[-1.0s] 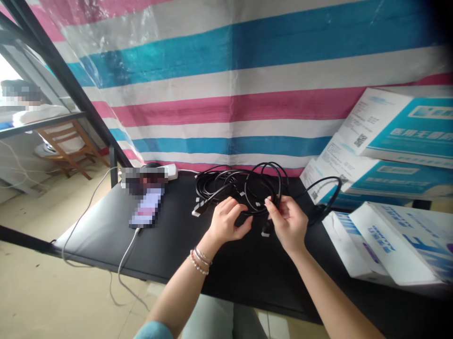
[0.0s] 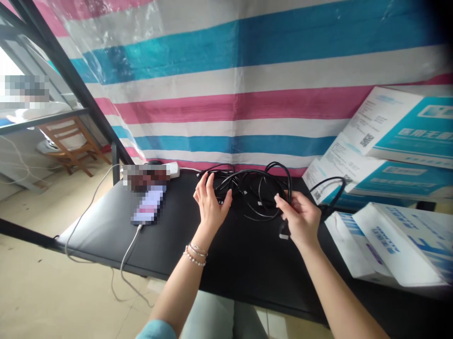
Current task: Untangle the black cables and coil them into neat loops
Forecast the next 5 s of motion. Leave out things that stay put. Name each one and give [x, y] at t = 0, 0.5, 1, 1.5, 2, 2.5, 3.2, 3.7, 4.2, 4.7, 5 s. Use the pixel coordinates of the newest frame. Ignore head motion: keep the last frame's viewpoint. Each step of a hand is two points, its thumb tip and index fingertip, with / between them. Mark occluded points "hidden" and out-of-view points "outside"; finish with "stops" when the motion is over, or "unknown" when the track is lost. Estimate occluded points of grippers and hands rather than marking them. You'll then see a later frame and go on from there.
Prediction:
black HDMI cable: [263, 192] [269, 195] [272, 196] [269, 196] [268, 196] [267, 198] [268, 197] [269, 196] [266, 204] [261, 211] [257, 212]
left hand: [228, 191]/[213, 174] [226, 191]/[227, 184] [224, 191]/[225, 180] [223, 194]/[230, 190] [225, 194]/[224, 192] [221, 193]/[216, 195] [217, 187]/[215, 188] [248, 205]/[243, 194] [246, 201]/[245, 194] [245, 200]/[249, 202] [236, 192]/[242, 203]
right hand: [276, 198]/[279, 196] [285, 195]/[282, 193] [287, 195]/[283, 193] [282, 197]/[281, 192] [280, 197]/[278, 193] [279, 197]/[277, 194] [281, 196]/[280, 193] [290, 195]/[285, 195] [300, 215]/[279, 216] [289, 210]/[269, 212] [285, 193]/[263, 195]

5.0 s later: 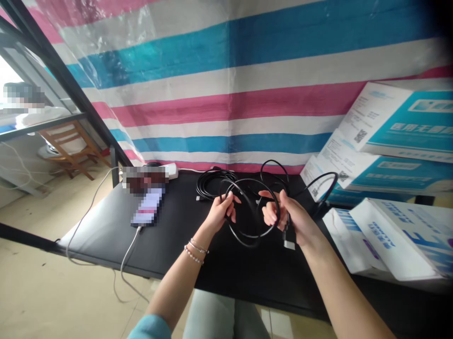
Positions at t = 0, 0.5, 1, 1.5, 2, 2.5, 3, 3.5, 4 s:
black HDMI cable: [253, 211] [248, 209] [249, 219] [251, 218] [246, 219] [245, 219] [247, 217] [253, 213] [254, 211]
left hand: [233, 192]/[239, 202] [232, 191]/[237, 199] [244, 201]/[240, 192] [237, 196]/[239, 200] [231, 196]/[232, 201] [227, 198]/[230, 198] [227, 196]/[229, 197] [236, 202]/[234, 197] [236, 202]/[235, 192]
right hand: [280, 191]/[259, 194] [262, 210]/[251, 200] [274, 219]/[247, 214] [270, 206]/[252, 213] [268, 205]/[250, 214] [269, 228]/[245, 214] [259, 222]/[249, 219] [265, 204]/[258, 207] [265, 203]/[260, 207]

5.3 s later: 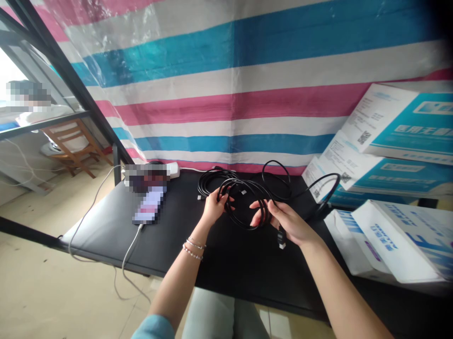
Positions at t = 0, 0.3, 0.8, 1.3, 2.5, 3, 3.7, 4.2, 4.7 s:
black HDMI cable: [245, 204] [242, 201] [243, 202] [238, 194] [244, 201] [247, 199] [246, 216] [245, 210] [245, 208]
left hand: [230, 194]/[229, 188] [228, 192]/[227, 187] [230, 193]/[228, 190] [226, 190]/[224, 187] [231, 193]/[229, 190] [228, 190]/[228, 186] [237, 199]/[236, 184] [231, 192]/[231, 188] [231, 191]/[231, 184]
right hand: [267, 201]/[252, 207] [266, 200]/[253, 203] [264, 201]/[252, 203] [265, 203]/[255, 206] [269, 198]/[258, 205] [280, 193]/[267, 195] [259, 207]/[251, 219] [266, 201]/[256, 207] [275, 195]/[263, 202]

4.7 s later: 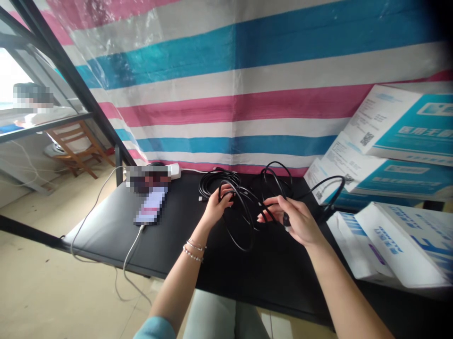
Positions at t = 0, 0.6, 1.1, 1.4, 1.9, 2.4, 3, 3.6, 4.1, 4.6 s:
black HDMI cable: [246, 210] [248, 222] [249, 218] [248, 216] [245, 214] [247, 214] [243, 213] [248, 226] [247, 213] [245, 214]
left hand: [232, 193]/[232, 186] [239, 201]/[240, 187] [230, 195]/[234, 190] [227, 195]/[231, 190] [225, 194]/[228, 194] [231, 193]/[231, 193] [224, 194]/[226, 191] [241, 204]/[236, 206] [229, 193]/[230, 199] [230, 194]/[230, 189]
right hand: [277, 197]/[264, 204] [258, 214]/[259, 240] [262, 205]/[250, 217] [260, 204]/[251, 209] [263, 203]/[256, 194] unknown

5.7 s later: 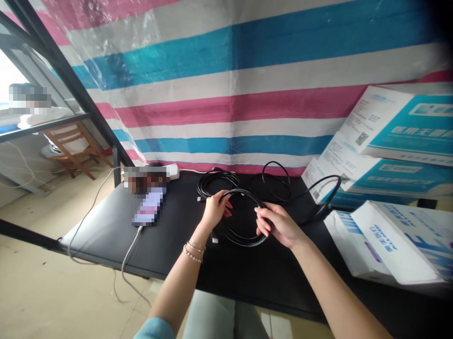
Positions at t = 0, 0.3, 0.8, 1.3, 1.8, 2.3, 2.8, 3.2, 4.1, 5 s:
black HDMI cable: [243, 218] [249, 206] [249, 203] [248, 193] [247, 194] [235, 193] [223, 205] [238, 212] [243, 214] [238, 207]
left hand: [230, 195]/[232, 194] [235, 198]/[233, 197] [232, 195]/[234, 193] [221, 188]/[224, 182] [222, 189]/[225, 183] [210, 185]/[211, 184] [213, 184]/[214, 185] [226, 191]/[225, 190] [226, 193]/[229, 196] [226, 191]/[225, 195]
right hand: [255, 209]/[261, 217] [264, 202]/[272, 212] [277, 198]/[268, 206] [301, 198]/[281, 196] [302, 197]/[283, 196] [300, 191]/[281, 196] [269, 201]/[257, 215] [263, 203]/[255, 223] [261, 200]/[254, 207] [258, 205]/[250, 212]

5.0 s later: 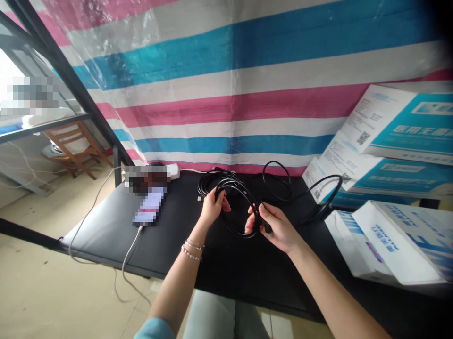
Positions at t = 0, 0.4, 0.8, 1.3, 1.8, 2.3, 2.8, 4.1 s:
black HDMI cable: [239, 207] [238, 204] [236, 200] [227, 196] [228, 202] [238, 214] [233, 215] [236, 202]
left hand: [226, 190]/[226, 195] [226, 190]/[224, 191] [222, 188]/[223, 184] [215, 185]/[217, 179] [223, 190]/[221, 180] [229, 194]/[229, 191] [222, 193]/[226, 194] [226, 192]/[226, 184]
right hand: [258, 205]/[250, 212] [263, 201]/[253, 206] [273, 199]/[258, 201] [281, 203]/[264, 200] [273, 203]/[256, 205] [262, 205]/[248, 212] [252, 211]/[241, 217] [271, 203]/[258, 203]

